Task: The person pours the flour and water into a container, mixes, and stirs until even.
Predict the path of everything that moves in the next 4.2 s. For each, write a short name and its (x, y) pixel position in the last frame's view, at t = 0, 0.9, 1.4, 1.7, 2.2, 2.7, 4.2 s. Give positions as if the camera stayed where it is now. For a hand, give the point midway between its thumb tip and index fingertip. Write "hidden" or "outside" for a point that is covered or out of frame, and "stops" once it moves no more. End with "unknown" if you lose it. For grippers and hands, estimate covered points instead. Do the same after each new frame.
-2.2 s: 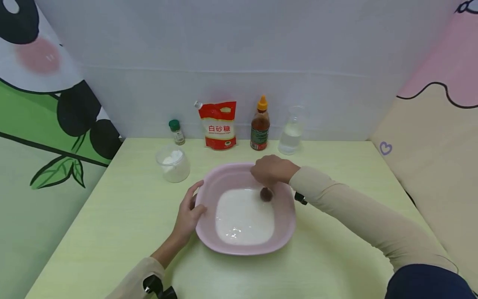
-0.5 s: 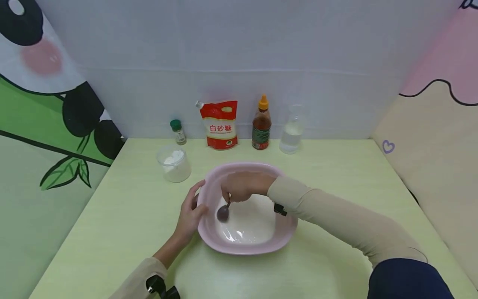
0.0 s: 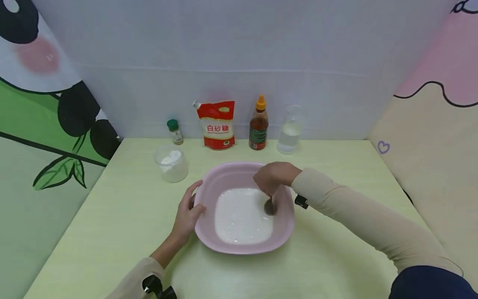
metal spoon: (270, 203) (233, 193) (254, 227) (224, 211) (266, 197) (230, 208) (237, 226)
right hand: (263, 191) (233, 186) (248, 214) (223, 204) (256, 187) (230, 200) (235, 214)

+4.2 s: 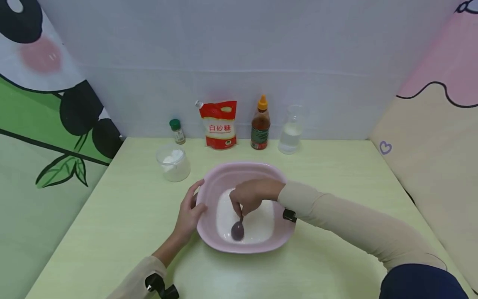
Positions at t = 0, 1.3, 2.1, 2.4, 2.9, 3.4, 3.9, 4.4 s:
metal spoon: (239, 225) (253, 187) (266, 209) (241, 186) (245, 227) (258, 185) (227, 221) (258, 226)
right hand: (237, 213) (251, 182) (262, 198) (240, 181) (243, 217) (253, 176) (227, 211) (253, 214)

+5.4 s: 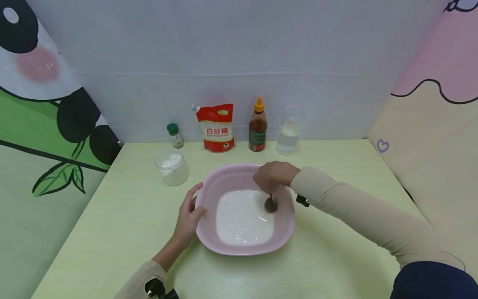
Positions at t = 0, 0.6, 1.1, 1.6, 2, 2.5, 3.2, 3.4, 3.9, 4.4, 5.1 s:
metal spoon: (270, 200) (224, 203) (267, 211) (227, 205) (264, 193) (231, 227) (265, 192) (269, 213) (224, 209) (271, 200) (232, 194)
right hand: (261, 188) (225, 196) (260, 198) (228, 197) (256, 183) (229, 215) (255, 180) (260, 198) (224, 200) (260, 187) (233, 188)

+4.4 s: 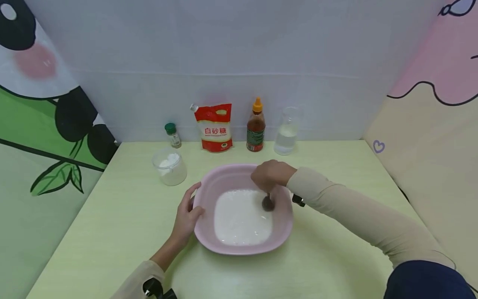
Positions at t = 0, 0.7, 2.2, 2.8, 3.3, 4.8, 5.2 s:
metal spoon: (268, 199) (230, 194) (258, 195) (221, 207) (243, 227) (250, 196) (255, 177)
right hand: (258, 187) (231, 188) (255, 189) (221, 200) (240, 218) (246, 200) (252, 184)

